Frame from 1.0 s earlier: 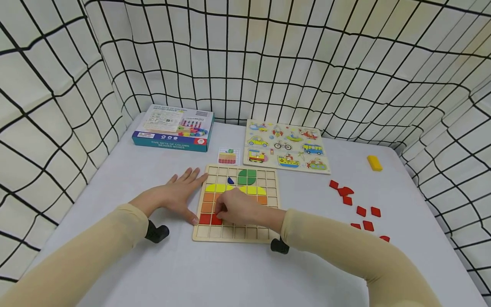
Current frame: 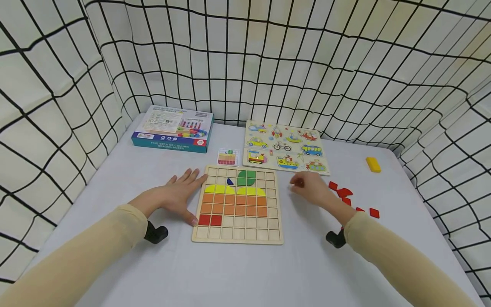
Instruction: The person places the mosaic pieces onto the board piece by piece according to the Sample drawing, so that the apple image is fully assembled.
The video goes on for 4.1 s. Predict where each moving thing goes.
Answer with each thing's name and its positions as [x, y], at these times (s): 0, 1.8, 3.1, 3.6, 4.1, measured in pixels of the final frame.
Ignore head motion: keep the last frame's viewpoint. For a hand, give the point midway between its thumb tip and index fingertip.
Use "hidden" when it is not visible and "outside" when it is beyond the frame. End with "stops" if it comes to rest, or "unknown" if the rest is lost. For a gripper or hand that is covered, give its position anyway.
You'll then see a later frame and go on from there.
red square tile: [341, 193] [339, 193] [229, 220] stops
right hand: [280, 187] [328, 193] [220, 217] [219, 219] [249, 201]

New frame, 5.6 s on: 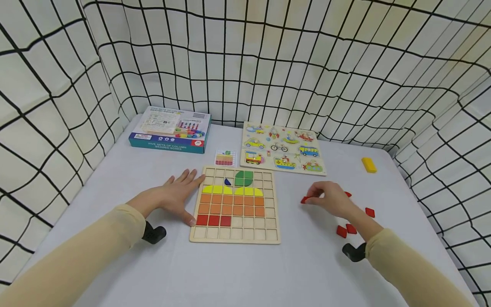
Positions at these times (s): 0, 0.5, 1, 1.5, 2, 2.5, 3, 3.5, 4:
red square tile: [305, 200] [240, 216] [238, 221] stops
red square tile: [355, 212] [355, 212] [355, 212] [355, 212] [356, 212] [356, 212] [326, 201] [250, 217] [249, 221]
right hand: [296, 200] [233, 214] [228, 218] [231, 217] [309, 198] [341, 210] [314, 202] [241, 216] [239, 219]

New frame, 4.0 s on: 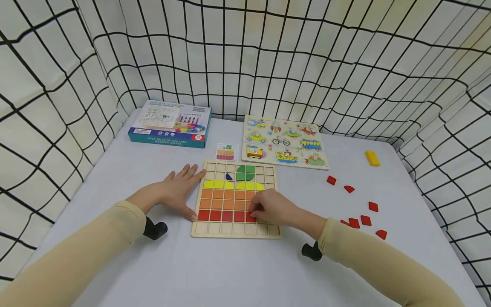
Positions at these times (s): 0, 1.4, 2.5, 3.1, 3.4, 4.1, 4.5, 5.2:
red square tile: [366, 220] [365, 219] [300, 209] [261, 216] stops
red quarter-circle tile: [349, 188] [349, 188] [349, 188] [349, 188] [349, 188] [349, 188] [349, 188] [338, 180]
right hand: [241, 215] [349, 217] [291, 208] [251, 216] [251, 216] [311, 185] [337, 189] [321, 183]

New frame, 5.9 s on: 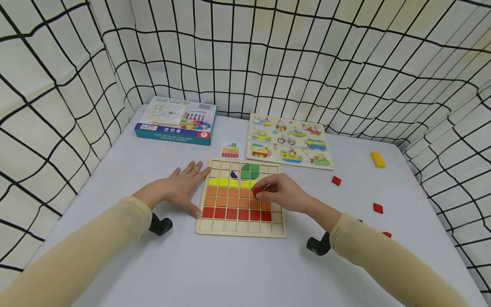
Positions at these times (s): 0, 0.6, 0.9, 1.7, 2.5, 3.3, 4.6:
red quarter-circle tile: [257, 192] [224, 209] [213, 220] hidden [204, 224] stops
right hand: [245, 193] [216, 210] [205, 219] [195, 219] [198, 228] [204, 222] [200, 225]

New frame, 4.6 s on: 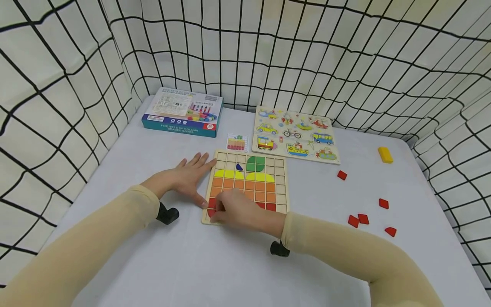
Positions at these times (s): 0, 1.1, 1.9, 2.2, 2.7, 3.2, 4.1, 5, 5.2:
red square tile: [342, 175] [342, 175] [258, 194] [228, 210] [224, 215] stops
red square tile: [353, 221] [353, 221] [353, 221] [353, 221] [353, 221] [353, 221] [353, 221] [313, 203] [277, 207]
right hand: [206, 216] [331, 177] [249, 194] [221, 208] [213, 213] [219, 211] [329, 210] [303, 204] [269, 205]

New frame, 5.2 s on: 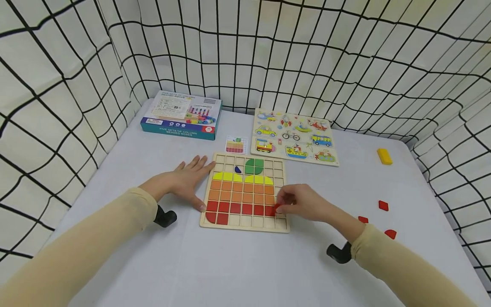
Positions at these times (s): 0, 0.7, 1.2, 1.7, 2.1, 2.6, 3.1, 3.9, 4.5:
red square tile: [275, 209] [234, 219] stops
red square tile: [363, 219] [363, 219] [363, 219] [363, 219] [363, 219] [362, 222] [359, 219] [257, 211] [247, 220]
right hand: [268, 207] [224, 217] [224, 218] [250, 205] [305, 192] [348, 217] [346, 218] [248, 209] [237, 218]

